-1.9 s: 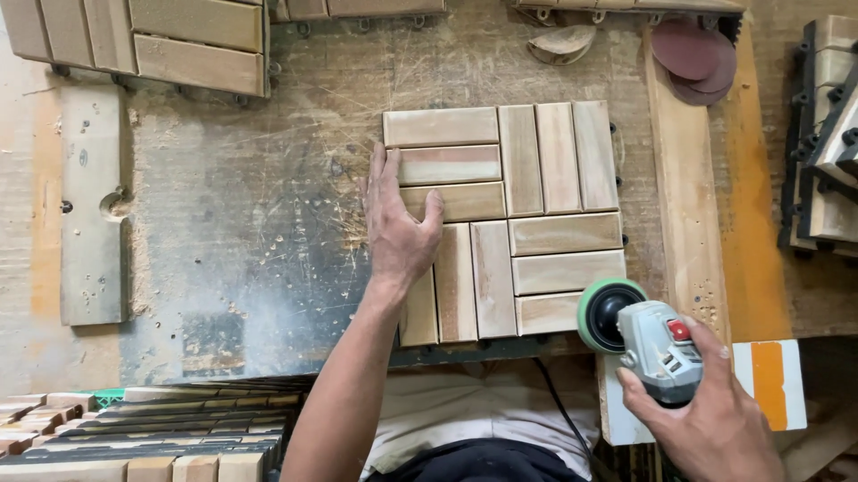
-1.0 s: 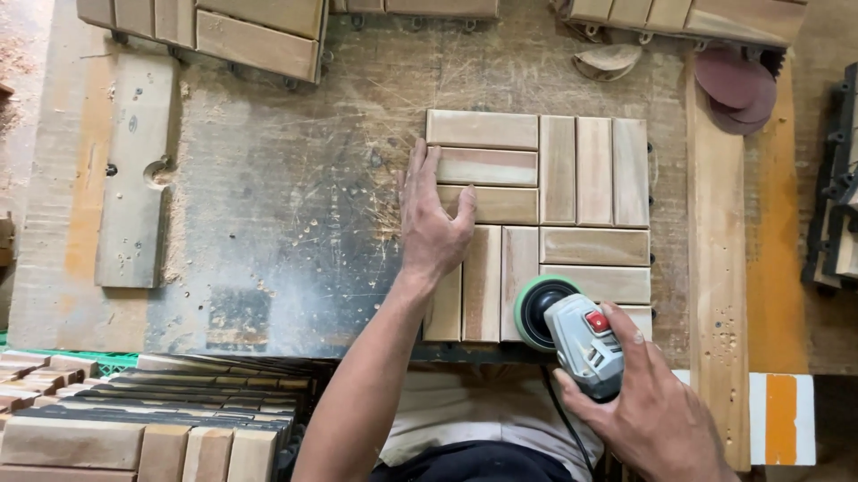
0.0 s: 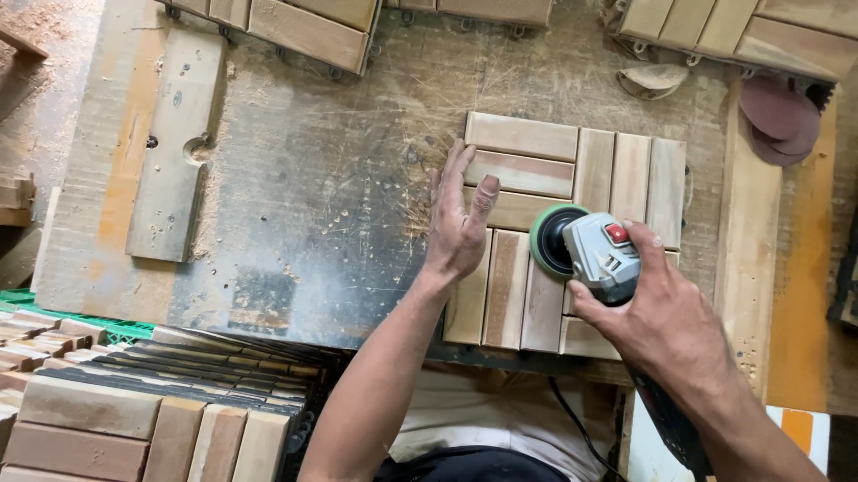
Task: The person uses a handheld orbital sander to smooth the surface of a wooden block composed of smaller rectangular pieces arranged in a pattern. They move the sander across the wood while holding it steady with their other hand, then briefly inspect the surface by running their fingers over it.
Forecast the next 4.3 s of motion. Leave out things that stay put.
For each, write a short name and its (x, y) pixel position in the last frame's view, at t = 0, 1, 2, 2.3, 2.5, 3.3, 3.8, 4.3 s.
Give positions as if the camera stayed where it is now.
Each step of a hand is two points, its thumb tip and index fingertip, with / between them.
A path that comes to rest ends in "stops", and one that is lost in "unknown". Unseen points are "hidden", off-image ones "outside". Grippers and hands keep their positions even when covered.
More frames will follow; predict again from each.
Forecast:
handheld power sander: (598, 257) (563, 339) (577, 242) (536, 284) (530, 295) (524, 270) (515, 225) (495, 322)
left hand: (487, 184)/(472, 145) (468, 187)/(469, 144) (453, 185)/(466, 142) (441, 183)/(459, 138) (427, 171)/(462, 142) (420, 160)/(459, 140) (403, 159)/(458, 141) (401, 155)/(454, 139)
right hand: (576, 288)/(624, 227) (548, 389)/(585, 299) (548, 266)/(594, 201) (518, 329)/(554, 245) (515, 343)/(544, 256) (510, 316)/(539, 236) (494, 261)/(527, 192) (487, 370)/(512, 275)

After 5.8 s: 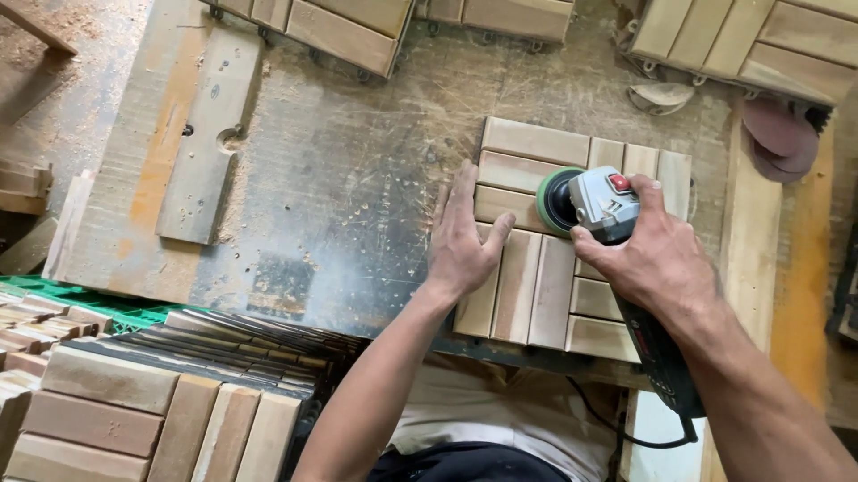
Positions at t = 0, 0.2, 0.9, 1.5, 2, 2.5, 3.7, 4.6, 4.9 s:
handheld power sander: (606, 217) (641, 224) (611, 168) (534, 156) (636, 145) (750, 165) (530, 118) (527, 118) (562, 121)
left hand: (509, 217)/(473, 167) (524, 236)/(485, 177) (557, 301)/(516, 229) (539, 277)/(482, 216) (555, 252)/(504, 176) (556, 227)/(505, 155) (536, 225)/(474, 166) (532, 228)/(473, 166) (536, 220)/(475, 163)
right hand: (577, 229)/(630, 181) (613, 234)/(669, 193) (574, 184)/(634, 140) (508, 173)/(557, 131) (603, 149)/(666, 127) (717, 159)/(779, 140) (506, 134)/(557, 94) (503, 135)/(553, 96) (535, 134)/(591, 99)

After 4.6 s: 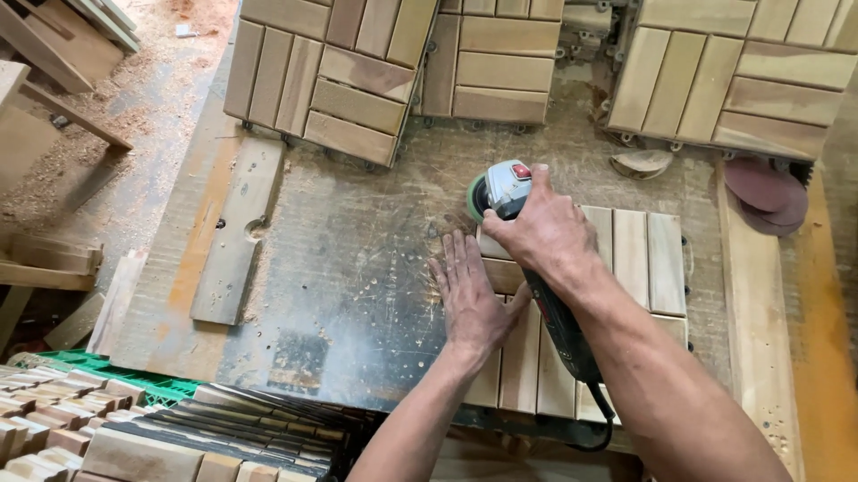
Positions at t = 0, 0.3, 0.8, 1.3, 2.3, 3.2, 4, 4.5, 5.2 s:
handheld power sander: (511, 199) (543, 199) (654, 213) (732, 263) (635, 226) (734, 365) (632, 418) (749, 456) (582, 410)
left hand: (530, 293)/(470, 239) (533, 286)/(470, 237) (533, 287)/(472, 237) (532, 283)/(466, 232) (524, 276)/(472, 237) (524, 282)/(487, 231) (524, 282)/(489, 232) (549, 320)/(525, 257) (488, 387)/(468, 331)
right hand: (489, 216)/(533, 177) (518, 214)/(568, 177) (629, 220)/(689, 191) (700, 264)/(757, 239) (607, 241)/(655, 198) (700, 372)/(764, 343) (601, 456)/(654, 388) (647, 481)/(711, 416) (562, 457)/(604, 368)

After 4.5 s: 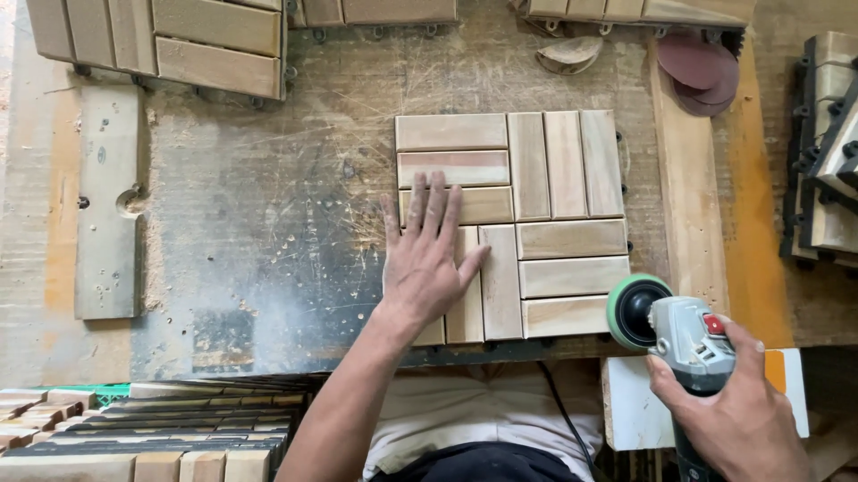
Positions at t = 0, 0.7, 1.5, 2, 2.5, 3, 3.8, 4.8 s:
handheld power sander: (690, 345) (531, 333) (478, 311) (465, 235) (662, 216) (669, 254) (612, 226) (625, 228)
left hand: (490, 246)/(454, 182) (434, 328)/(404, 274) (376, 314)/(349, 270) (375, 312)/(353, 265) (485, 305)/(455, 244) (505, 292)/(471, 230) (508, 222)/(465, 167) (509, 220)/(465, 168)
right hand: (597, 388)/(655, 314) (516, 381)/(549, 286) (472, 364)/(489, 263) (452, 278)/(480, 200) (622, 171)/(679, 127) (674, 227)/(667, 194) (662, 173)/(586, 168) (681, 167)/(602, 191)

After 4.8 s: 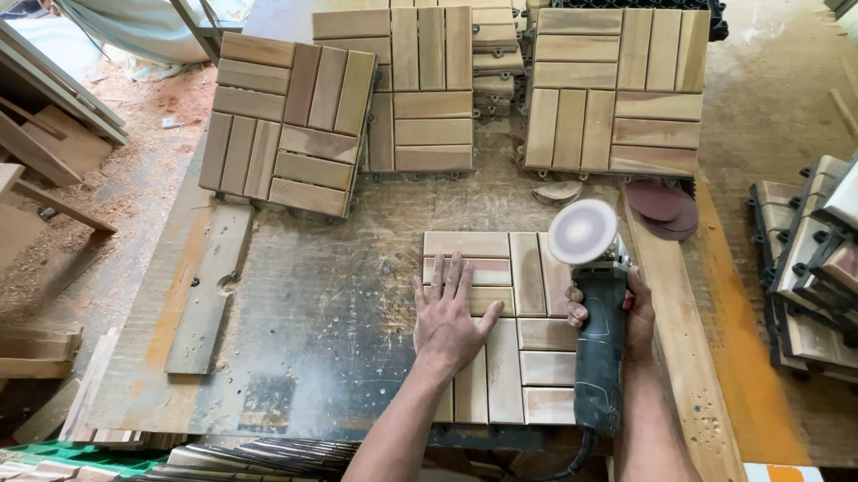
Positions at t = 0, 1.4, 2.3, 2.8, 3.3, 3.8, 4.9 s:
handheld power sander: (599, 316) (599, 318) (618, 311) (672, 335) (664, 333) (672, 347) (650, 302)
left hand: (504, 306)/(472, 266) (504, 307)/(472, 266) (502, 308)/(472, 266) (502, 311)/(473, 272) (508, 329)/(479, 283) (509, 328)/(479, 283) (492, 304)/(463, 258)
right hand: (636, 269)/(577, 286) (632, 269)/(572, 281) (658, 270)/(595, 269) (697, 287)/(616, 293) (669, 300)/(608, 309) (694, 349)/(627, 337) (634, 366)/(677, 330)

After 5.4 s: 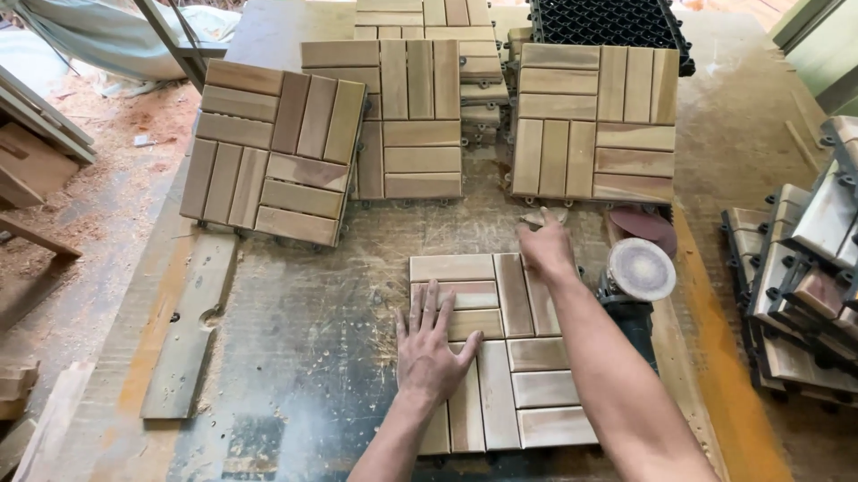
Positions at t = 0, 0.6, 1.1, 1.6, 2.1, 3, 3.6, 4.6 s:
folded beige sandpaper: (543, 217) (524, 211) (529, 259) (511, 260) (504, 256) (507, 338) (523, 395) (509, 320)
left hand: (482, 335)/(451, 289) (494, 282)/(461, 249) (487, 260)/(470, 245) (487, 258)/(471, 243) (485, 258)/(471, 245) (487, 256)/(469, 245) (485, 270)/(469, 244) (488, 315)/(464, 286)
right hand: (523, 227)/(541, 210) (522, 213)/(529, 211) (527, 264)/(532, 270) (506, 266)/(512, 255) (502, 252)/(503, 241) (500, 343)/(502, 329) (525, 392)/(528, 374) (502, 313)/(507, 314)

